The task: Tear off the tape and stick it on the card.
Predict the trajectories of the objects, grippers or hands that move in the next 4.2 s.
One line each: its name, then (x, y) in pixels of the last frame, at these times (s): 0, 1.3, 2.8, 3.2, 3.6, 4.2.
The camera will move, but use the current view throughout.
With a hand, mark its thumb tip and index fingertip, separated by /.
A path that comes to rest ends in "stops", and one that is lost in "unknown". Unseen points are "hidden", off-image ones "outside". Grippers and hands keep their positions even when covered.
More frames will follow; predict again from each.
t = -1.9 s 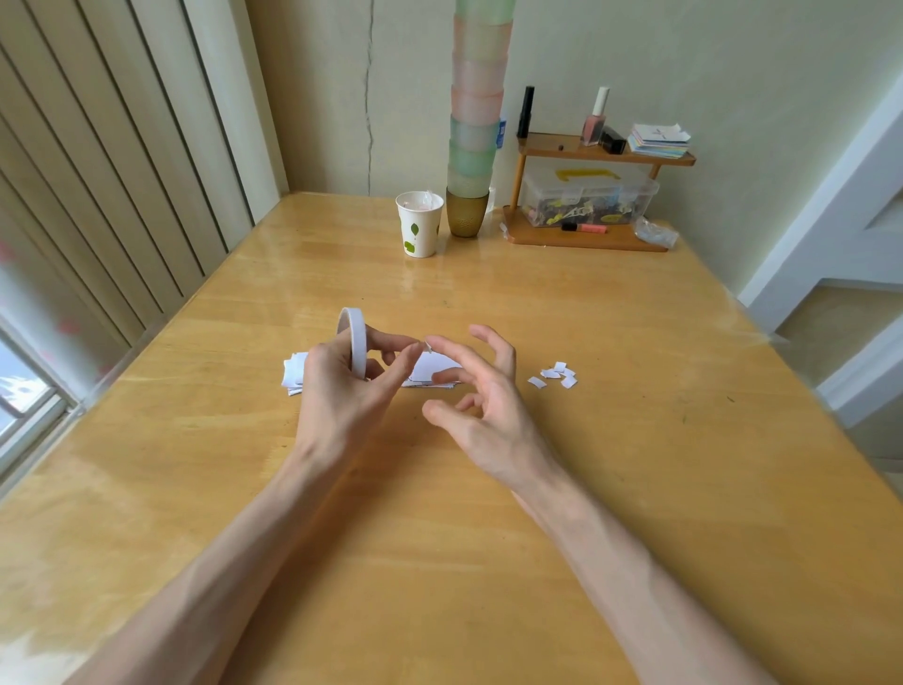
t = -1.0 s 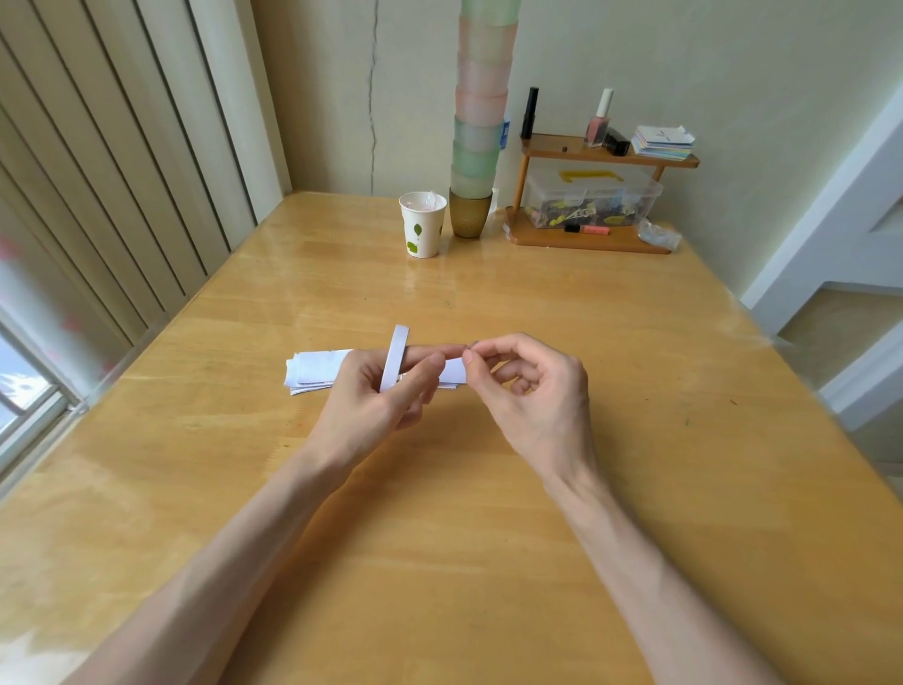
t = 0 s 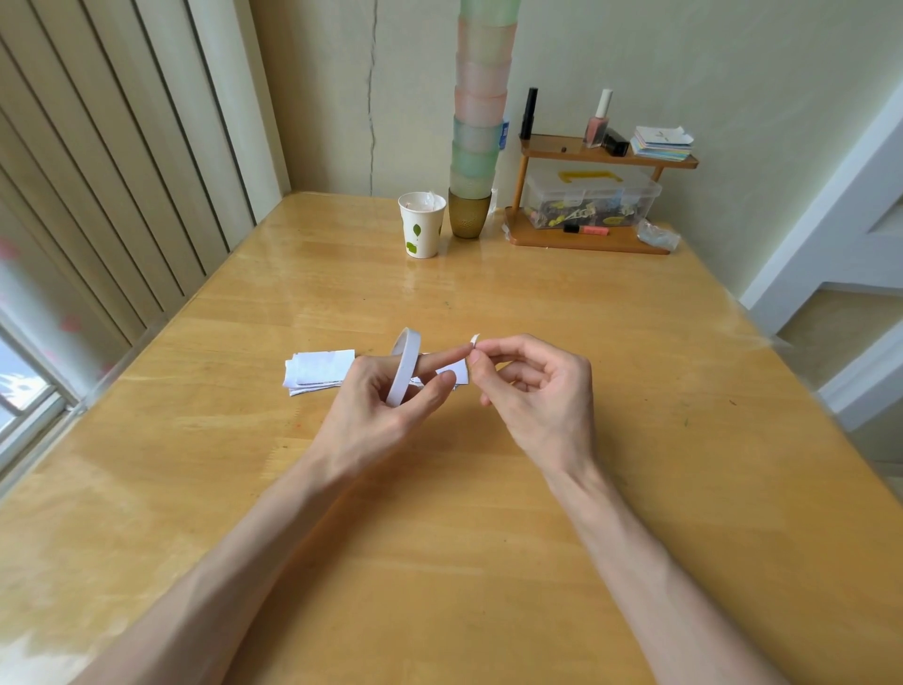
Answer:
left hand: (454, 368)/(473, 346) (455, 370)/(474, 346) (453, 376)/(475, 351) (453, 378)/(467, 367) (452, 377)/(474, 346) (456, 373)/(476, 339)

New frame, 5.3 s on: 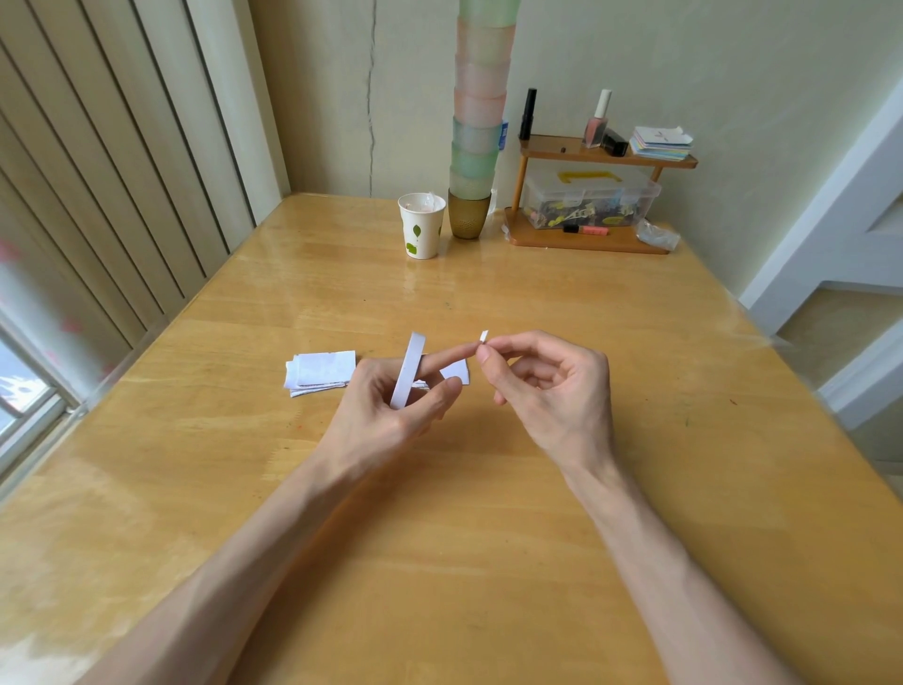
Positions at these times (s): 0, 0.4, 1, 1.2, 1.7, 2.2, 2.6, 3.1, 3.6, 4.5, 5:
white tape roll: (408, 370) (411, 371) (409, 369) (411, 371) (409, 370) (412, 371) (392, 353) (380, 350) (373, 347) (366, 343) (366, 343)
small piece of clear tape: (483, 339) (483, 342) (477, 355) (477, 351) (481, 346) (485, 345) (467, 337) (454, 326) (446, 320) stops
white tape backing strip: (484, 336) (484, 340) (480, 347) (479, 349) (482, 343) (486, 342) (484, 346) (551, 374) (543, 368) (550, 366) (544, 370)
left hand: (459, 376)/(477, 344) (460, 377)/(481, 348) (456, 379)/(477, 356) (459, 381)/(477, 358) (458, 378)/(477, 349) (459, 381)/(481, 351) (441, 358)/(464, 346) (429, 348)/(449, 332) (426, 345)/(440, 327) (412, 341)/(432, 326) (413, 340)/(431, 325)
right hand: (484, 353)/(486, 353) (484, 357)/(485, 358) (484, 367)/(486, 363) (488, 366)/(487, 367) (483, 361)/(485, 360) (487, 361)/(490, 364) (497, 360)/(501, 364) (541, 378)/(540, 372) (551, 371)/(558, 364) (545, 369)/(558, 363) (583, 384)/(558, 365)

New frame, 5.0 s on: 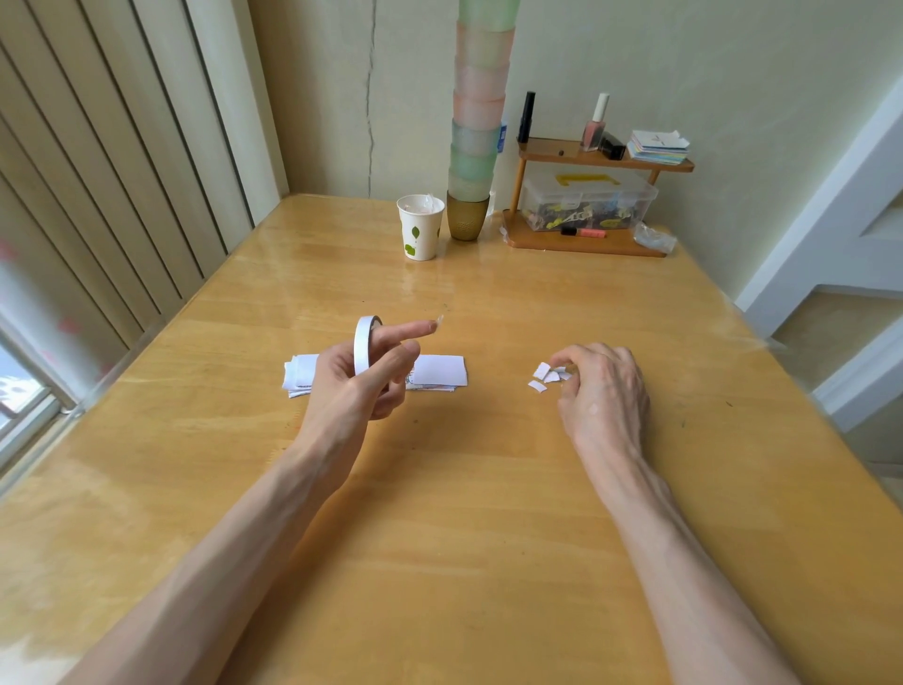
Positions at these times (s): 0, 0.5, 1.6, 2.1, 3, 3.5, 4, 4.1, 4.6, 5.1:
white tape roll: (365, 345) (362, 344) (349, 343) (362, 345) (381, 356) stops
small piece of clear tape: (440, 318) (437, 317) (419, 318) (434, 329) (448, 355) (452, 359) (456, 358) stops
cartoon-print card with white back: (437, 370) (437, 370) (441, 348) (454, 431) stops
left hand: (412, 342)/(430, 326) (411, 341)/(428, 326) (395, 340)/(413, 327) (407, 348)/(426, 339) (427, 365)/(441, 370) (432, 368)/(445, 370) (429, 367)/(447, 369) (430, 369)/(447, 370) (432, 373)/(448, 372) (429, 370)/(449, 361)
right hand: (581, 386)/(556, 367) (527, 368)/(529, 358) (460, 346)/(456, 348) (448, 416)/(448, 370) (460, 379)/(447, 349) (460, 374)/(449, 351) (463, 364)/(461, 365) (464, 365)/(463, 366) (461, 365)/(461, 356) (469, 367)/(469, 367)

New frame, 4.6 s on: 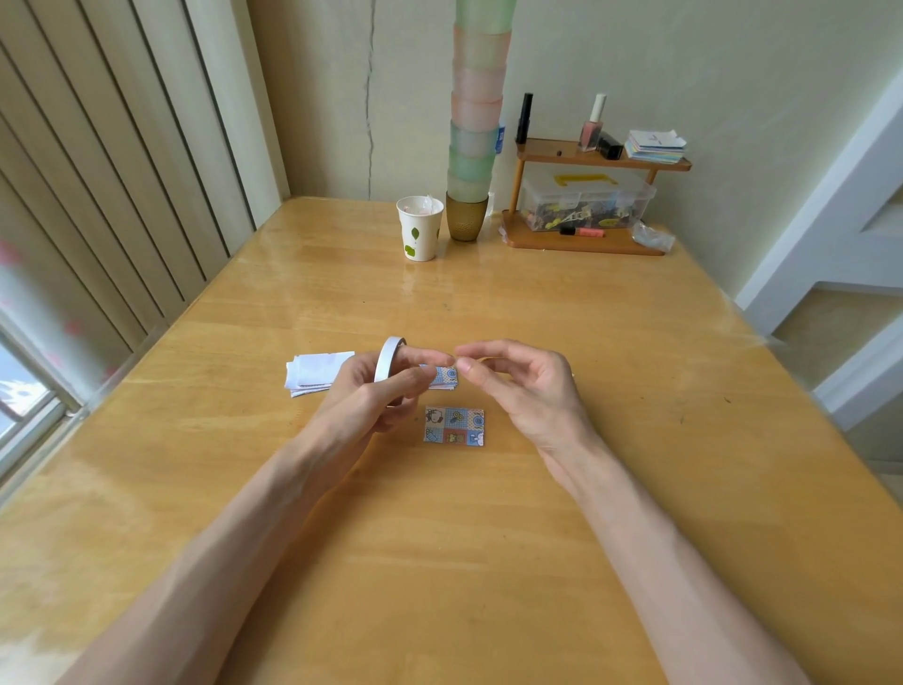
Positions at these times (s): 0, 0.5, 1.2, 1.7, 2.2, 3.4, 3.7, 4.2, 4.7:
white tape roll: (388, 359) (387, 358) (361, 342) (383, 371) (390, 380) (389, 377) stops
small piece of clear tape: (456, 359) (459, 358) (463, 368) (456, 412) (454, 414) stops
left hand: (431, 371)/(448, 370) (429, 367)/(448, 359) (403, 356)/(398, 372) (429, 409)/(432, 391) (442, 434)/(447, 391) (455, 410)/(444, 404) (446, 415)/(434, 407) (454, 415)/(443, 390) (448, 414)/(444, 384)
right hand: (460, 363)/(460, 354) (468, 364)/(468, 365) (472, 374)/(472, 372) (463, 406)/(460, 423) (460, 408)/(459, 424) (468, 413)/(464, 426) (468, 415)/(464, 426) (478, 404)/(468, 427) (496, 389)/(493, 401)

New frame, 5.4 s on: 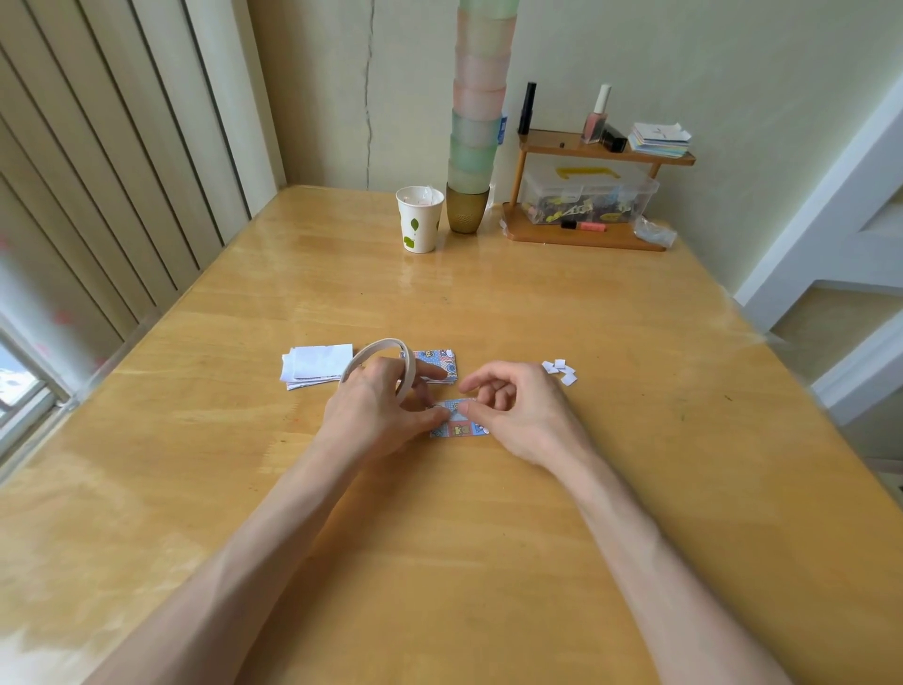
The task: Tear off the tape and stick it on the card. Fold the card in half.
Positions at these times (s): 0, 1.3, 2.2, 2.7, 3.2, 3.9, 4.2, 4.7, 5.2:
white tape roll: (382, 366) (382, 371) (367, 362) (341, 342) (343, 347) (356, 354) (376, 366) (382, 370) (373, 367)
cartoon-print card with white back: (435, 362) (435, 362) (426, 366) (454, 345) (450, 414) stops
left hand: (449, 408)/(444, 377) (449, 422)/(442, 376) (424, 401)/(409, 407) (396, 362)/(397, 368) (395, 371)/(393, 371) (405, 388)/(404, 383) (428, 405)/(421, 401) (439, 417)/(427, 406) (439, 417)/(423, 398)
right hand: (463, 404)/(460, 394) (524, 401)/(463, 408) (446, 369)/(454, 374) (475, 339)/(470, 339) (457, 389)/(452, 390) (456, 393)/(452, 393) (454, 395)/(451, 393) (456, 396)/(452, 397) (443, 403)/(448, 380)

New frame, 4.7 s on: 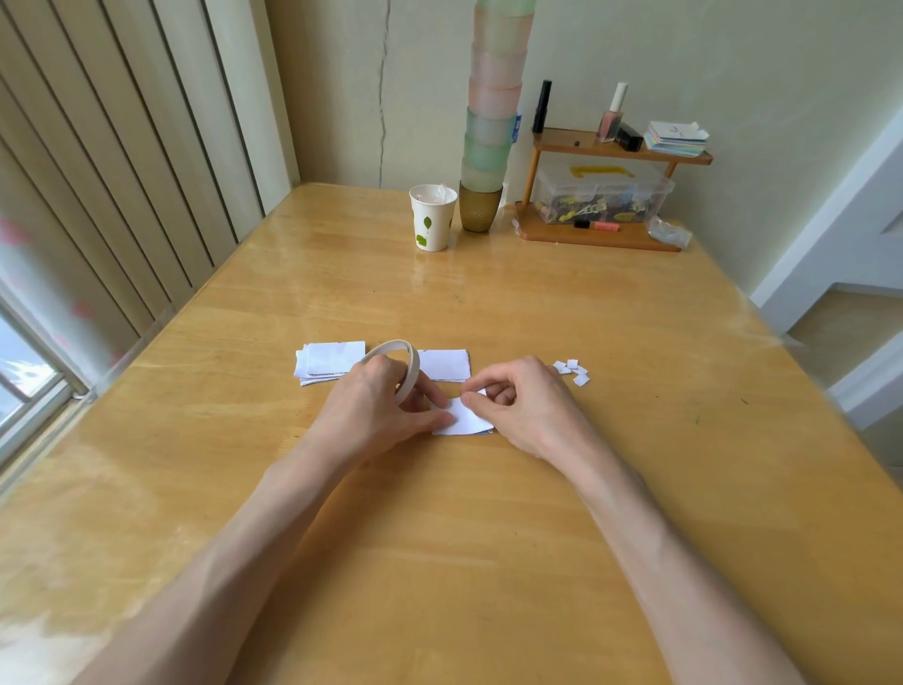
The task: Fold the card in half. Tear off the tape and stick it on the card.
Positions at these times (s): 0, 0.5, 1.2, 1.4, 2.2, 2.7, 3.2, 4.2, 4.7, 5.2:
white tape roll: (395, 367) (386, 364) (393, 362) (400, 359) (399, 353) (401, 353) (396, 349) (397, 350) (383, 342) (249, 303)
cartoon-print card with white back: (463, 417) (462, 418) (459, 383) (462, 376) (467, 360) (464, 360) (463, 358) (468, 352) (453, 343) (364, 341)
left hand: (452, 415)/(439, 404) (451, 415)/(435, 396) (446, 380)/(418, 400) (452, 369)/(424, 397) (461, 356)/(442, 372) (462, 354)/(446, 375) (449, 346)/(441, 370) (454, 342)/(445, 362) (441, 334)/(436, 360) (296, 285)/(308, 276)
right hand: (468, 394)/(464, 396) (455, 401)/(461, 378) (462, 383)/(466, 380) (463, 375)/(467, 387) (472, 354)/(486, 377) (474, 351)/(477, 373) (475, 345)/(475, 373) (469, 351)/(484, 383) (482, 346)/(484, 345) (391, 336)/(398, 335)

